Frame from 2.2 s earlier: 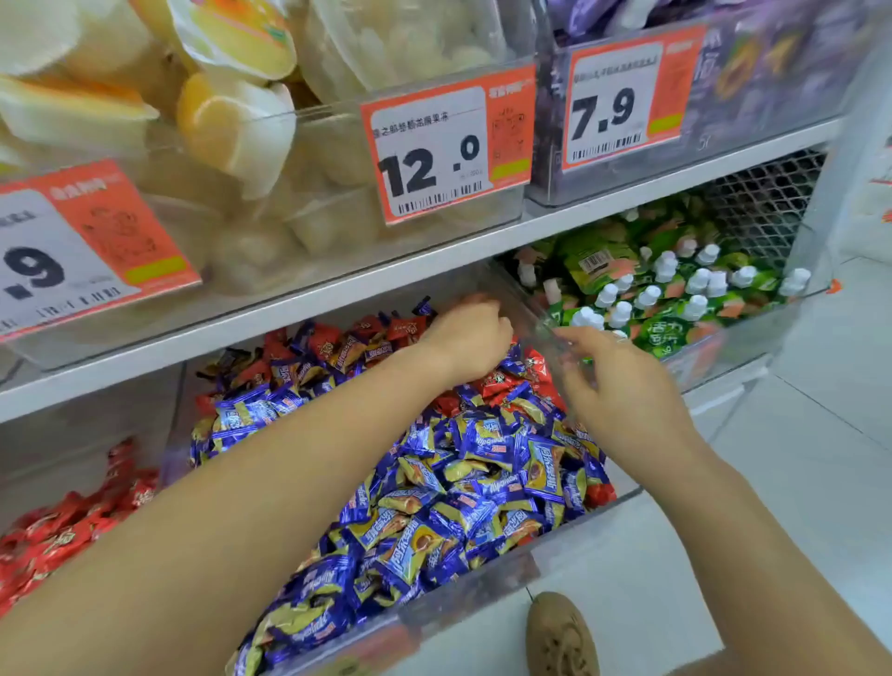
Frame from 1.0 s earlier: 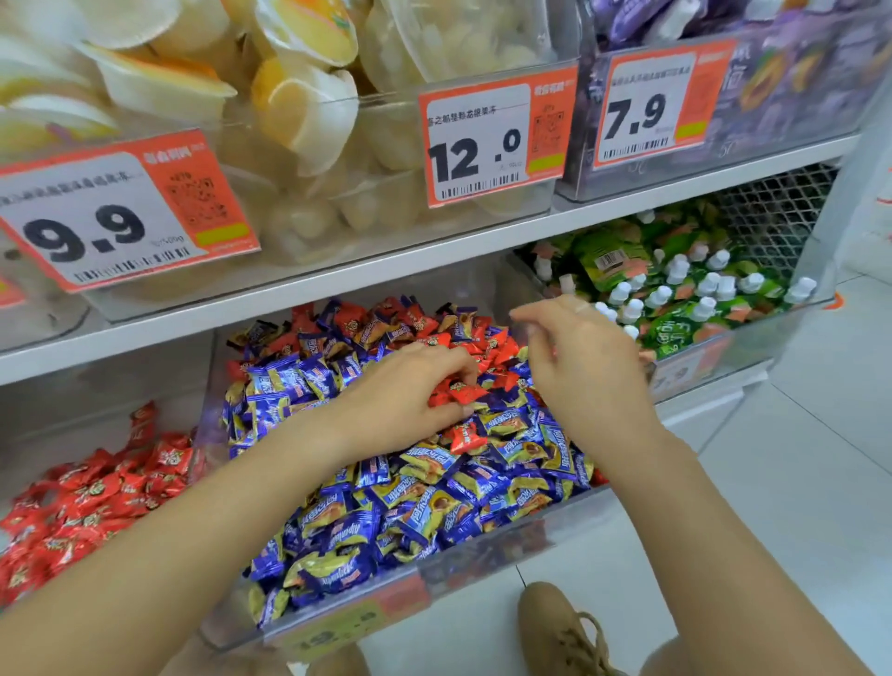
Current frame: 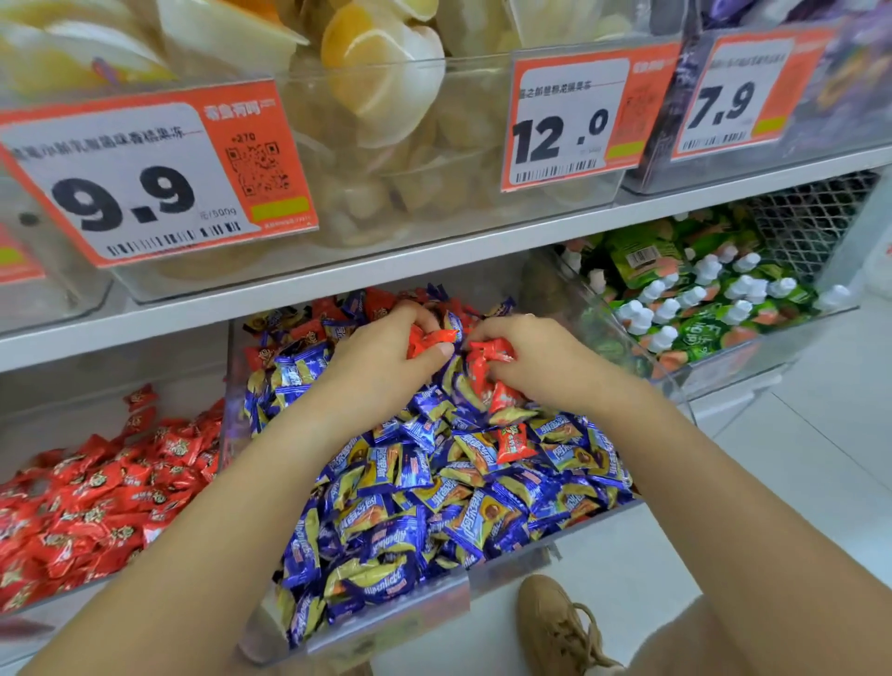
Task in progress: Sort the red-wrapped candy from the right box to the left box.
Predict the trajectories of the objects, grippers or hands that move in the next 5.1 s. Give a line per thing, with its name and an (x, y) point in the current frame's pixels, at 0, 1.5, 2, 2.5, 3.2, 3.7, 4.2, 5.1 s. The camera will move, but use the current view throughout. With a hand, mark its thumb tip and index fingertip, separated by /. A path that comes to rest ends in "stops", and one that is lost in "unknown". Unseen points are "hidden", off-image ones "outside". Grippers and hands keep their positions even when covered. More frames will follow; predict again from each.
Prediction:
bunch of red-wrapped candies: (429, 339) (508, 383) (441, 344) (459, 348) (381, 361) (373, 370) (158, 476) outside
bunch of red-wrapped candies: (486, 362) (578, 362) (560, 383) (554, 366) (492, 376) (522, 360) (399, 384) (113, 486)
left hand: (452, 341)/(441, 334) (523, 393)/(519, 368) (468, 346)/(465, 332) (481, 352)/(479, 339) (398, 337)/(405, 348) (387, 344)/(397, 356) (177, 421)/(209, 456) outside
right hand: (487, 362)/(463, 334) (552, 367)/(605, 384) (589, 394)/(566, 365) (534, 372)/(558, 370) (465, 383)/(475, 372) (497, 337)/(506, 355) (343, 353)/(349, 381) (13, 468)/(73, 421)

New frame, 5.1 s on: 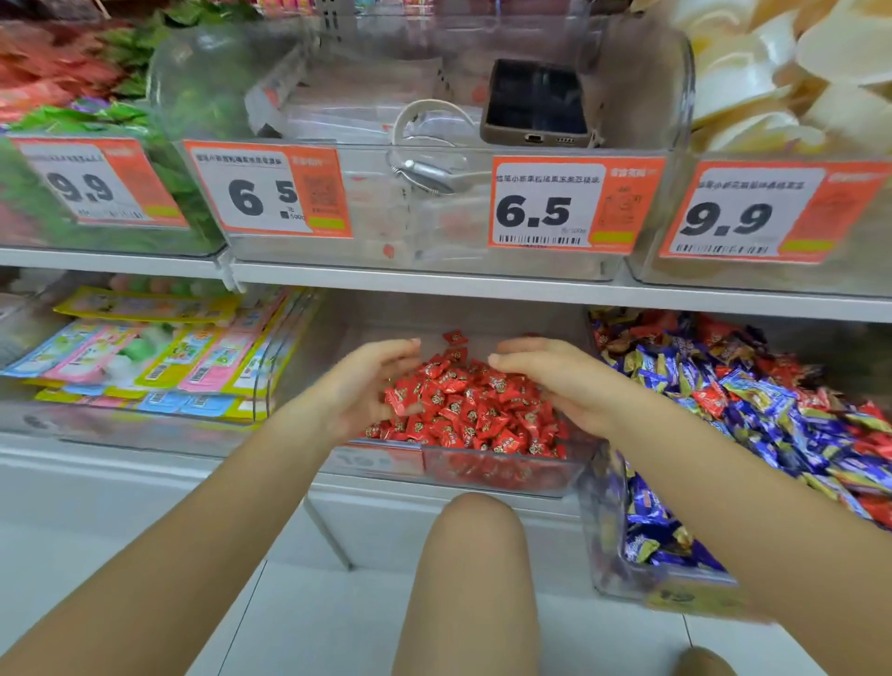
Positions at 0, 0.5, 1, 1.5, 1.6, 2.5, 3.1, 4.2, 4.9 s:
bunch of red-wrapped candies: hidden hidden hidden (777, 375) (783, 382) (796, 380) (776, 366) (748, 383) (695, 348)
bunch of red-wrapped candies: hidden hidden hidden hidden hidden outside (856, 375) (801, 375) (810, 377)
left hand: (423, 348)/(431, 350) (497, 375)/(518, 357) (800, 391)/(806, 357) (790, 391)/(783, 339) (813, 391)/(796, 337) (795, 377)/(830, 376) (790, 370)/(797, 384) (803, 381)/(752, 394) (720, 355)/(693, 366)
right hand: (481, 361)/(487, 343) (820, 449)/(803, 433) outside (755, 366)/(735, 364) (770, 393)/(746, 386) outside (855, 366)/(832, 357) (778, 373)/(772, 370) (770, 361)/(783, 378)

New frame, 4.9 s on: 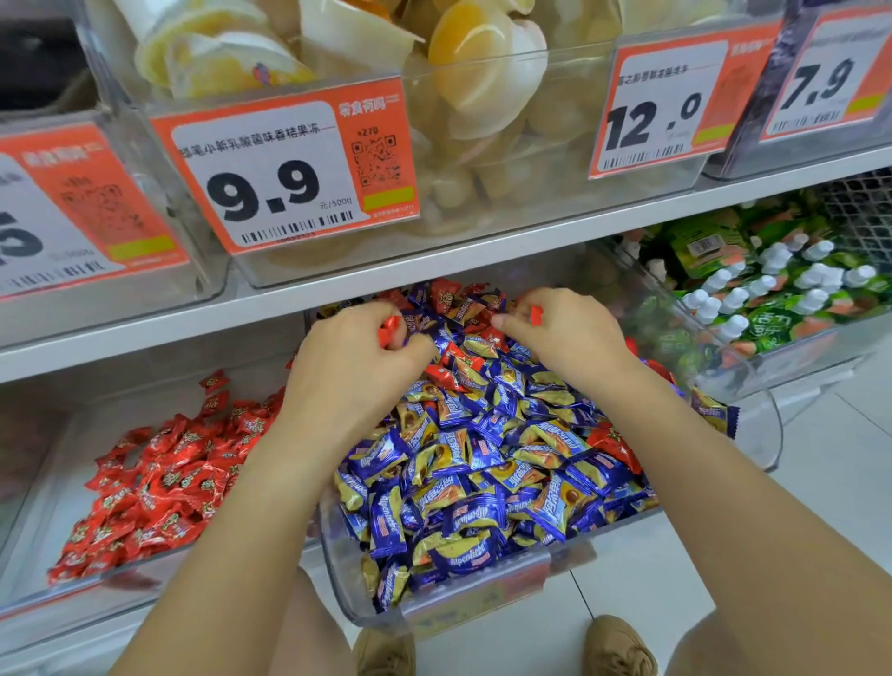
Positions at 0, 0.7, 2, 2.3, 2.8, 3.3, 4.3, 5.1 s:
bunch of red-wrapped candies: (389, 332) (446, 381) (409, 405) (416, 392) (451, 399) (433, 385) (315, 377) (114, 462)
bunch of red-wrapped candies: (530, 315) (520, 324) (520, 396) (486, 377) (534, 357) (517, 374) (481, 375) (205, 444)
left hand: (418, 330)/(389, 354) (456, 385)/(461, 344) (414, 401)/(426, 386) (430, 379)/(439, 358) (461, 403)/(444, 368) (455, 380)/(442, 366) (333, 348)/(349, 373) (99, 395)/(145, 407)
right hand: (492, 312)/(513, 323) (495, 326)/(514, 327) (486, 413)/(494, 423) (456, 386)/(472, 384) (508, 379)/(508, 367) (476, 376)/(491, 363) (444, 347)/(438, 370) (115, 424)/(190, 395)

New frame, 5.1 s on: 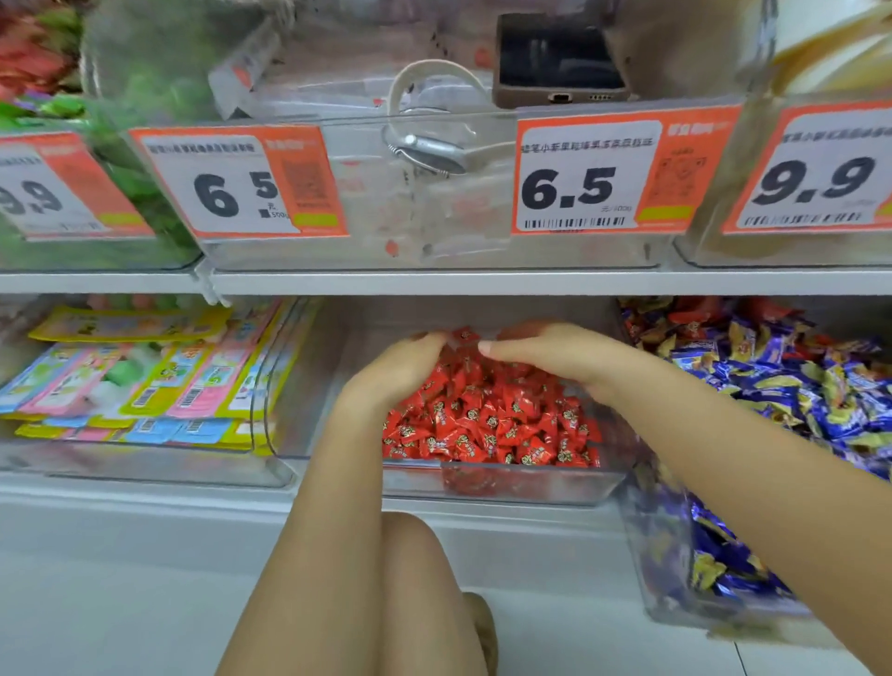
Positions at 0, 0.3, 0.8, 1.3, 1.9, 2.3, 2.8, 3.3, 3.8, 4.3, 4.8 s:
bunch of red-wrapped candies: hidden hidden hidden hidden hidden hidden hidden (846, 434) (822, 439) (784, 424) (776, 404)
bunch of red-wrapped candies: hidden hidden hidden hidden hidden hidden hidden outside (880, 436) (874, 426) (868, 417)
left hand: (445, 323)/(461, 343) (422, 332)/(427, 334) (695, 338)/(681, 319) (686, 328)/(687, 310) (795, 318)/(729, 319) (786, 376)/(740, 318) (809, 398)/(773, 368) outside (846, 438)/(804, 392) (800, 422)/(798, 386) (814, 403)/(773, 389)
right hand: (471, 350)/(493, 343) (538, 376)/(534, 369) (816, 429)/(782, 386) (709, 416)/(701, 345) outside/(870, 406) (867, 431)/(829, 391) (855, 476)/(829, 367) outside/(876, 362) (863, 415)/(844, 388) outside/(864, 413) (820, 418)/(850, 404)

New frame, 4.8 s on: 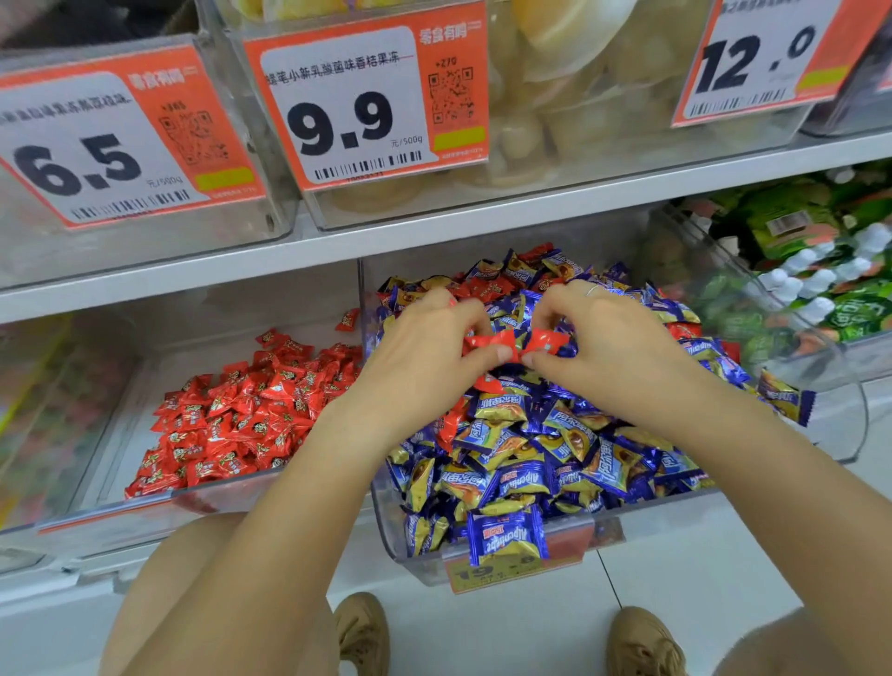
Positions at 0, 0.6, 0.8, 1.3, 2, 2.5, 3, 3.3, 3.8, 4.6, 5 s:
bunch of red-wrapped candies: (489, 347) (380, 360) (431, 396) (392, 356) (393, 348) (386, 339) (371, 340) (259, 349) (185, 392) hidden hidden
bunch of red-wrapped candies: (545, 343) (500, 372) (502, 370) (534, 347) (475, 395) (481, 402) (503, 328) (410, 335) (289, 371) hidden hidden
left hand: (512, 340)/(490, 333) (437, 364)/(441, 307) (480, 407)/(447, 326) (426, 367)/(416, 360) (425, 352)/(421, 348) (417, 337)/(426, 334) (396, 321)/(404, 315) (264, 297)/(287, 314) (181, 333)/(196, 374) (384, 337)/(403, 327) (417, 330)/(440, 324)
right hand: (520, 352)/(537, 333) (458, 382)/(471, 363) (455, 385)/(483, 382) (505, 358)/(493, 354) (441, 392)/(437, 371) (453, 397)/(441, 364) (481, 324)/(488, 331) (395, 326)/(378, 324) (212, 322)/(262, 322) (470, 601)/(418, 460) (487, 489)/(461, 453)

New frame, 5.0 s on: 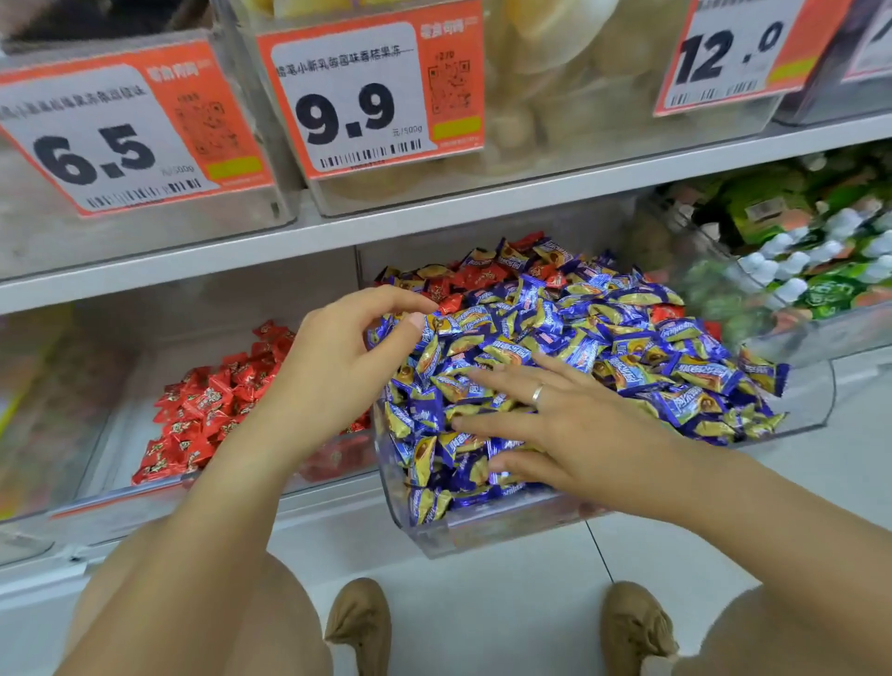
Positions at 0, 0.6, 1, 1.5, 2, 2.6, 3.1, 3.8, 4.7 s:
bunch of red-wrapped candies: hidden hidden hidden hidden (537, 321) (479, 367) (495, 356) (511, 343) (481, 307)
bunch of red-wrapped candies: hidden hidden hidden hidden hidden (551, 361) (566, 353) (548, 328) (603, 293)
left hand: (419, 312)/(440, 307) (447, 312)/(465, 290) (496, 256)/(454, 260) (524, 269)/(525, 283) (571, 319)/(545, 289) (455, 317)/(466, 300) (521, 370)/(504, 296) (541, 352)/(514, 291) (501, 303)/(513, 293)
right hand: (488, 461)/(461, 431) (556, 296)/(545, 261) (560, 332)/(553, 287) (560, 334)/(549, 286) (593, 333)/(565, 280) (590, 304)/(580, 290) (536, 350)/(519, 314) (529, 326)/(495, 289) (613, 257)/(629, 297)

